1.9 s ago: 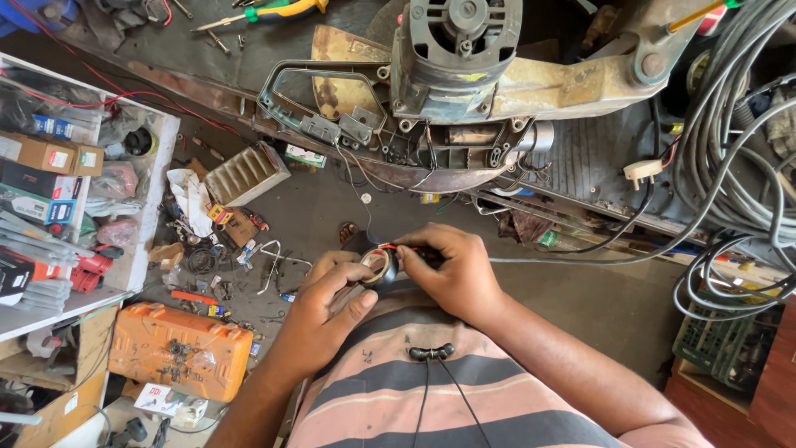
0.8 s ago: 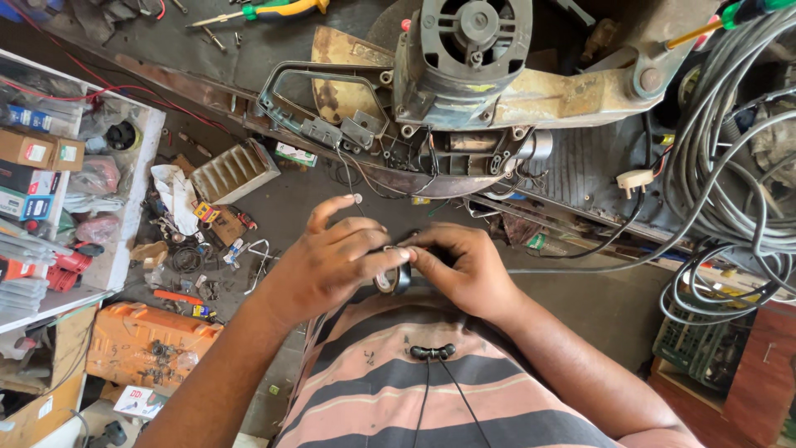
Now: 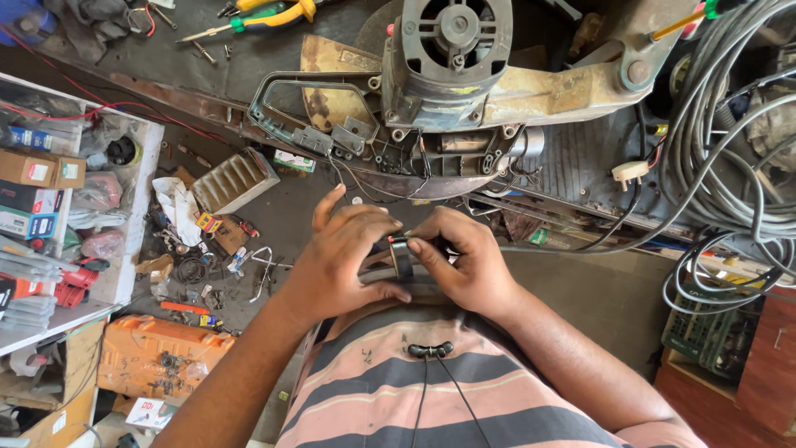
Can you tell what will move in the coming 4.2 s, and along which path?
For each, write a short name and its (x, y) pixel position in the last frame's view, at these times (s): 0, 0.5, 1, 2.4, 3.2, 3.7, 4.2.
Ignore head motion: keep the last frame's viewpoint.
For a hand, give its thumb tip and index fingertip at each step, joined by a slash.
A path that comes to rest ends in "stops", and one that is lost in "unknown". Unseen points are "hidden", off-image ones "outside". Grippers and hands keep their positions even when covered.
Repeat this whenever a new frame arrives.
black electrical tape roll: (400, 259) (394, 233) (401, 265) (394, 249) (400, 227) (407, 267) (391, 212)
grey power cable: (537, 251) (533, 256) (536, 256) (532, 260) (524, 238) (533, 248) (524, 239)
left hand: (400, 291)/(389, 233) (414, 258)/(394, 213) (397, 267)/(390, 236) (405, 277)/(390, 216) (409, 248)/(388, 196) (403, 253)/(419, 239) (414, 243)/(384, 188)

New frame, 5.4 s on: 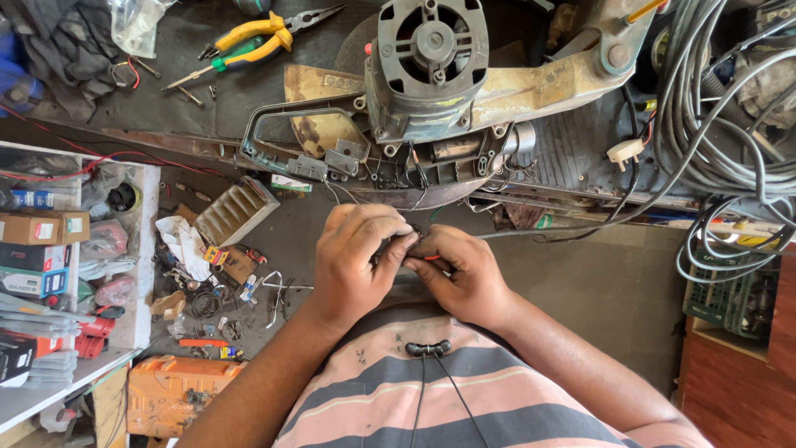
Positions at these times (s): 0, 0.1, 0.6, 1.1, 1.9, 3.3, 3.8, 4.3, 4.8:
black electrical tape roll: hidden hidden (400, 271) (379, 232) hidden hidden hidden hidden (139, 133)
grey power cable: (525, 231) (528, 234) (537, 241) (529, 227) (524, 232) (518, 253) (475, 227) (485, 245) (504, 246)
thin black switch wire: (336, 195) (334, 191) (341, 199) hidden hidden (348, 217) (339, 233) (332, 225) (344, 226)
left hand: (416, 238)/(401, 221) (417, 273)/(401, 221) (391, 268)/(408, 249) (395, 256)/(367, 205) (412, 245)/(395, 213) (383, 273)/(373, 231) (350, 296)/(356, 287) (348, 328)/(348, 324) (161, 124)/(140, 107)
right hand: (412, 264)/(420, 258) (418, 258)/(424, 252) (422, 246)/(422, 242) (414, 262)/(418, 256) (415, 260)/(421, 255) (385, 256)/(389, 246) (367, 288)/(350, 263) (368, 256)/(367, 254) (373, 274)/(374, 282)

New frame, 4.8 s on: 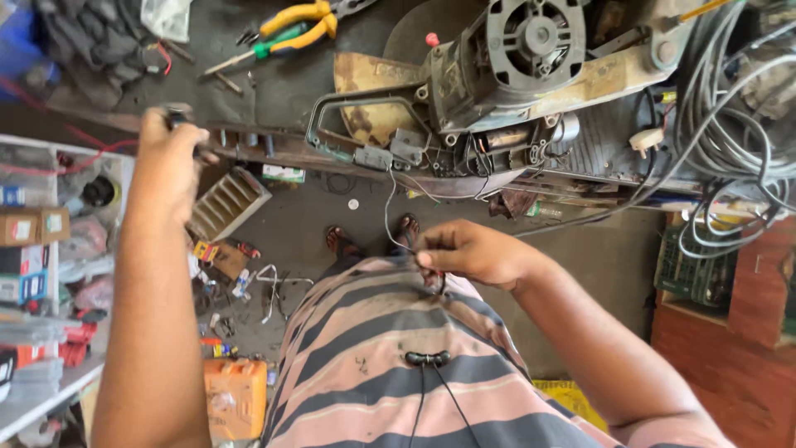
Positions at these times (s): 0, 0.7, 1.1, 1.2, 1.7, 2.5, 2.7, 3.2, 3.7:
black electrical tape roll: (178, 121) (186, 89) (186, 89) (186, 89) (186, 89) (186, 89) (186, 89) (186, 89) hidden
grey power cable: (547, 229) (545, 238) (510, 216) (500, 212) (510, 244) (503, 214) (495, 220) (573, 208) (561, 209)
thin black switch wire: (387, 214) (417, 218) (399, 183) (400, 180) (396, 180) hidden hidden hidden hidden
left hand: (200, 112)/(177, 93) (306, 197)/(303, 192) (440, 257)/(458, 240) (444, 254)/(443, 245) (414, 260)/(423, 234) (416, 192)/(420, 189) (440, 177)/(438, 178) (434, 181)/(441, 179) (420, 178)/(424, 172)
right hand: (419, 261)/(417, 268) (460, 257)/(455, 255) (449, 271)/(455, 246) (438, 275)/(464, 244) (454, 291)/(448, 278) (479, 176)/(486, 158) (480, 171)/(479, 165) (479, 185)/(470, 176) (458, 184)/(442, 198)

